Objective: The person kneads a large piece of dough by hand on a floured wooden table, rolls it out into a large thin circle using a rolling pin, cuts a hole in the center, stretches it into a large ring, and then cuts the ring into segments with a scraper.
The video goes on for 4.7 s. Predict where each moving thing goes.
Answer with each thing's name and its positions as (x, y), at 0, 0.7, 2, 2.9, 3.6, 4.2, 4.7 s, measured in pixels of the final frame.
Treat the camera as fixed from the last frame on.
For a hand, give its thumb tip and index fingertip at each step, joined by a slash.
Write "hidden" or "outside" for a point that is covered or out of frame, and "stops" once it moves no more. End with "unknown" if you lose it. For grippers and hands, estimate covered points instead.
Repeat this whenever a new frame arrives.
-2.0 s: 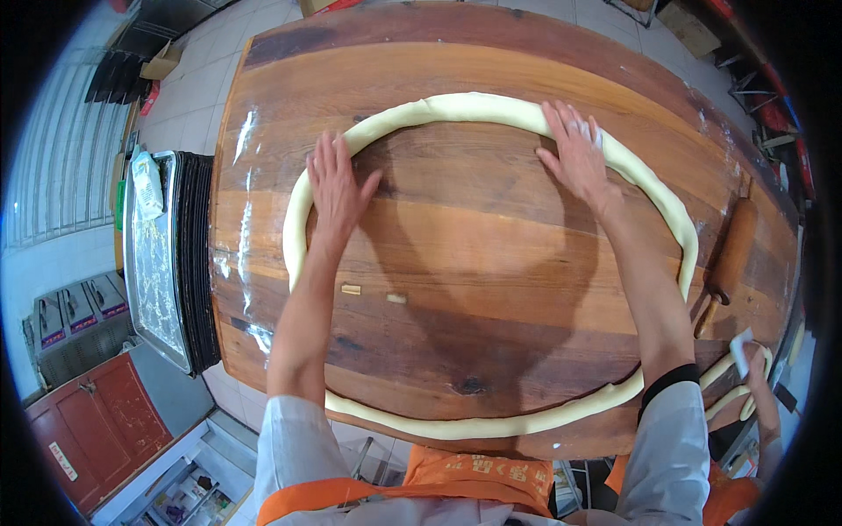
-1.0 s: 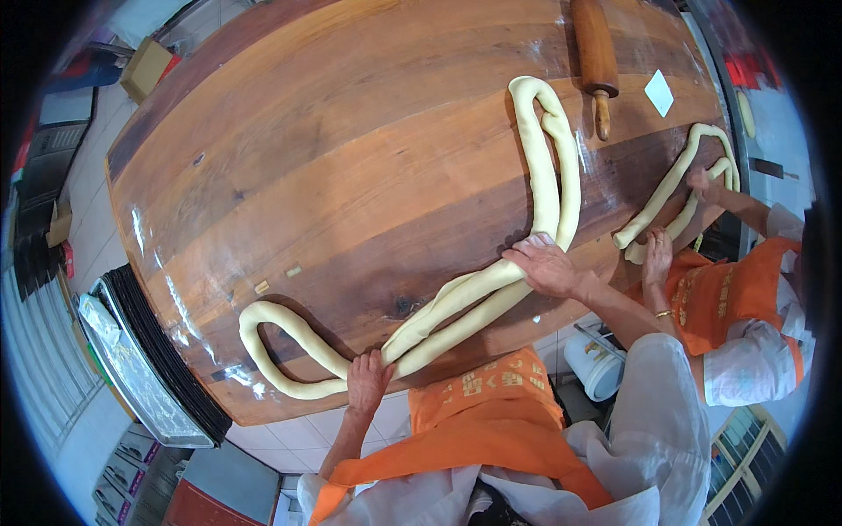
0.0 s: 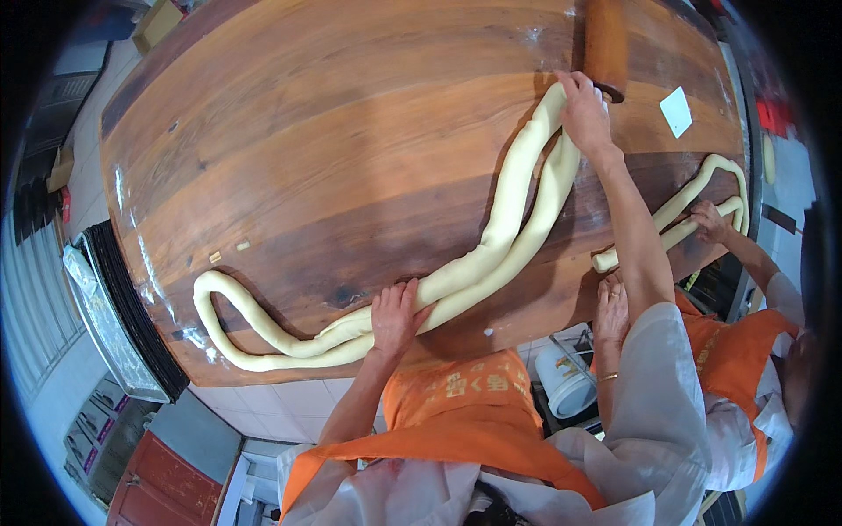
long pale dough ring: (458, 279) (437, 260) (437, 258) (397, 321) (326, 357) (351, 327) (418, 311)
left hand: (428, 308)/(414, 280) (413, 304)/(397, 284) (423, 283)/(406, 251) (469, 310)/(457, 284) (218, 317)/(204, 308) (220, 365)/(213, 357) (352, 314)/(342, 289)
right hand: (576, 104)/(560, 70) (558, 127)/(562, 104) (494, 189)/(467, 177) (492, 243)/(508, 238) (248, 305)/(240, 278) (301, 342)/(292, 321) (455, 259)/(464, 232)

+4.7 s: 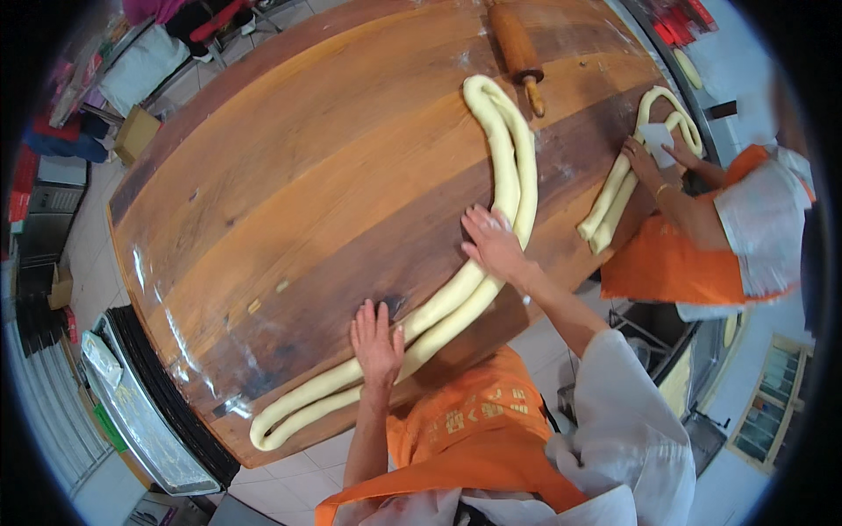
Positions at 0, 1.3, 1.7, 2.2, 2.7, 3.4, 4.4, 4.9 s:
long pale dough ring: (454, 300) (498, 249) (465, 259) (417, 289) (419, 245) (439, 245) (447, 316) (447, 316)
white plastic dough scraper: (658, 142) (658, 142) (658, 142) (658, 142) (658, 142) (658, 142) (624, 49) (624, 73)
left hand: (395, 329)/(380, 307) (490, 97)/(498, 104) (492, 100)/(483, 109) (479, 203)/(472, 174) (429, 288)/(419, 267) (480, 274)/(474, 249) unknown
right hand: (467, 244)/(465, 220) (517, 139)/(516, 117) (499, 170)/(493, 150) (530, 252)/(527, 237) (559, 412)/(563, 401) (625, 224)/(620, 216) (622, 65)/(628, 61) (642, 83)/(640, 75)

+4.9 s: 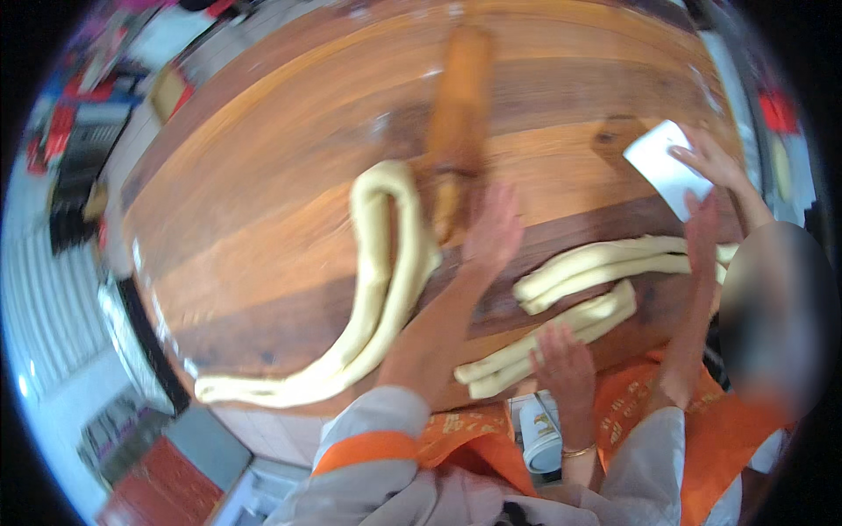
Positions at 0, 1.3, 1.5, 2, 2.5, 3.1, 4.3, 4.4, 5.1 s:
long pale dough ring: (349, 358) (349, 358) (349, 358) (349, 358) (349, 358) (349, 358) (295, 392) (290, 388) (249, 417)
white plastic dough scraper: (667, 167) (402, 115) (409, 101) (350, 377) (345, 347) (255, 377) (219, 410) (235, 427) (242, 391)
left hand: (518, 222)/(512, 191) (371, 381)/(346, 350) (367, 386)/(336, 354) (365, 378)/(335, 350) (370, 379)/(345, 347) (245, 414)/(224, 409) (224, 405)/(217, 395) (224, 403)/(217, 395) (226, 419)/(220, 412)
right hand: (693, 192)/(699, 172) (400, 112)/(411, 93) (401, 91)/(420, 74) (365, 392)/(367, 376) (362, 366)/(372, 355) (277, 383)/(274, 372) (235, 407)/(237, 398) (251, 423)/(254, 415) (263, 396)/(268, 392)

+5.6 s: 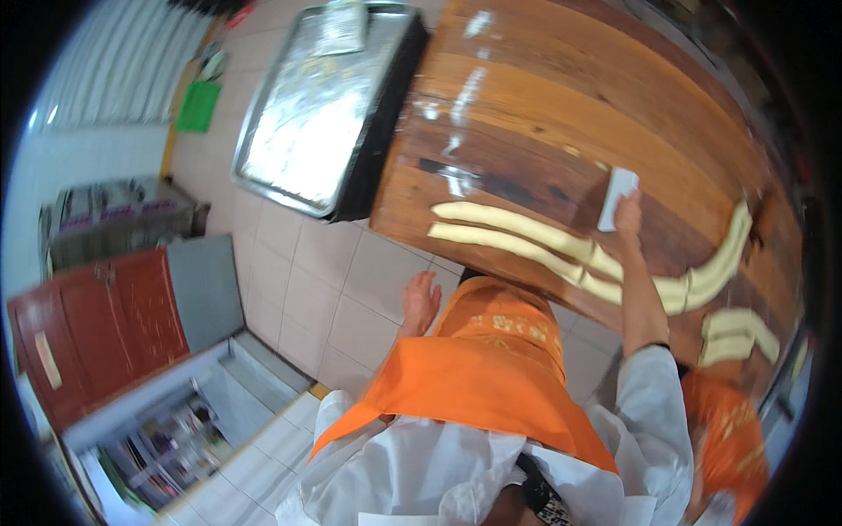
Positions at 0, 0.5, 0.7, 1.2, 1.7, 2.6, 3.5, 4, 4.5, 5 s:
white plastic dough scraper: (617, 199) (517, 147) (503, 135) (503, 135) (506, 131) (777, 324) (777, 324) (777, 324) (777, 324) hidden
pair of dough segments: (510, 233) (510, 233) (510, 233) (520, 242) (511, 238) (520, 238) (503, 231) (504, 230) (629, 335) (620, 306)
left hand: (436, 287)/(432, 273) (435, 268)/(432, 253) (439, 247)/(436, 228) (449, 252)/(443, 232) (498, 164)/(486, 123) (661, 167)/(665, 154) (445, 205)/(440, 207) (460, 213)/(447, 213) (594, 320)/(582, 307) (586, 284)/(573, 271)
right hand: (622, 194)/(630, 190) (538, 150)/(539, 146) (557, 185)/(568, 175) (568, 285)/(587, 269) (563, 272)/(577, 260) (570, 272)/(584, 269) (565, 234)/(577, 249) (563, 224)/(574, 228) (686, 333)/(695, 326) (677, 300)/(674, 297)

